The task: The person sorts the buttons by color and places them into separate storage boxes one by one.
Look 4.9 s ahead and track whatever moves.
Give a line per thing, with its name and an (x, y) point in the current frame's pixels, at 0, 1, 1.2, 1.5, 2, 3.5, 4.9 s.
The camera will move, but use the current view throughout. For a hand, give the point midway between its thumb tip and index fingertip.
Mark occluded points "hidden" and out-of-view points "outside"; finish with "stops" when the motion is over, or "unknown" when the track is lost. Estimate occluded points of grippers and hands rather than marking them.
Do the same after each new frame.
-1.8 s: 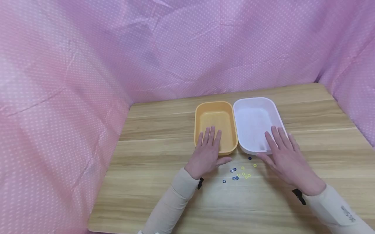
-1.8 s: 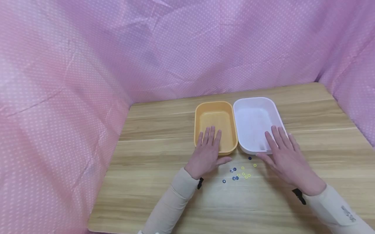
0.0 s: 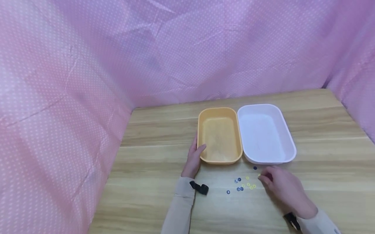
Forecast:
small yellow button: (260, 175) (259, 175) (259, 175) (258, 175) (255, 181) (228, 143) (213, 148)
left hand: (201, 138) (200, 138) (200, 138) (200, 138) (200, 138) (203, 144) (204, 146)
right hand: (260, 180) (261, 179) (261, 179) (261, 180) (258, 182) (229, 145) (214, 146)

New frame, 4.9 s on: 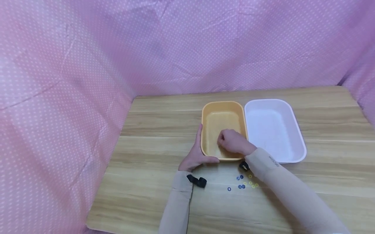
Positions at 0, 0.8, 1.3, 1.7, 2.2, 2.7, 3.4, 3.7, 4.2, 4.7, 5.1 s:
small yellow button: (253, 186) (253, 186) (253, 185) (253, 184) (253, 184) (252, 183) (251, 180) (248, 174) (245, 158) (243, 150) (233, 142)
right hand: (219, 142) (244, 177) (251, 183) (254, 185) (255, 187) (255, 186) (255, 183) (252, 177) (250, 163) (247, 154) (239, 147)

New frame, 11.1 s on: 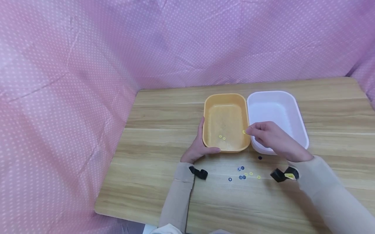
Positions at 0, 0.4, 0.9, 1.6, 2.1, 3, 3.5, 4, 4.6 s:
small yellow button: (244, 132) (229, 135) (222, 140) stops
right hand: (245, 133) (232, 136) (225, 142) (223, 143) (222, 143) (222, 142) (222, 142) (224, 138) (234, 153)

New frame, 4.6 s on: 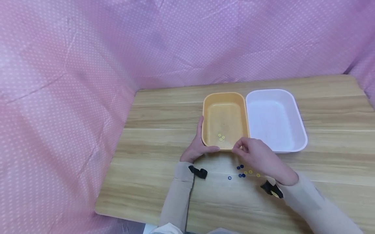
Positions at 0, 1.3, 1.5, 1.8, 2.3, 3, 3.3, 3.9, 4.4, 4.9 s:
right hand: (233, 152) (254, 175) stops

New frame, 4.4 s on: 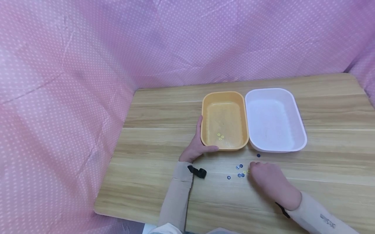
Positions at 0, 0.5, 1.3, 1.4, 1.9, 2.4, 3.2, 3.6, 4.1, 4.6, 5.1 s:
small yellow button: hidden hidden hidden hidden hidden hidden (244, 163) (237, 149) (233, 140) (232, 137) (230, 133)
right hand: (256, 175) (255, 175) (256, 174) (256, 174) (257, 173) (255, 174) (247, 166) (240, 151) (237, 142) (234, 139) (232, 135)

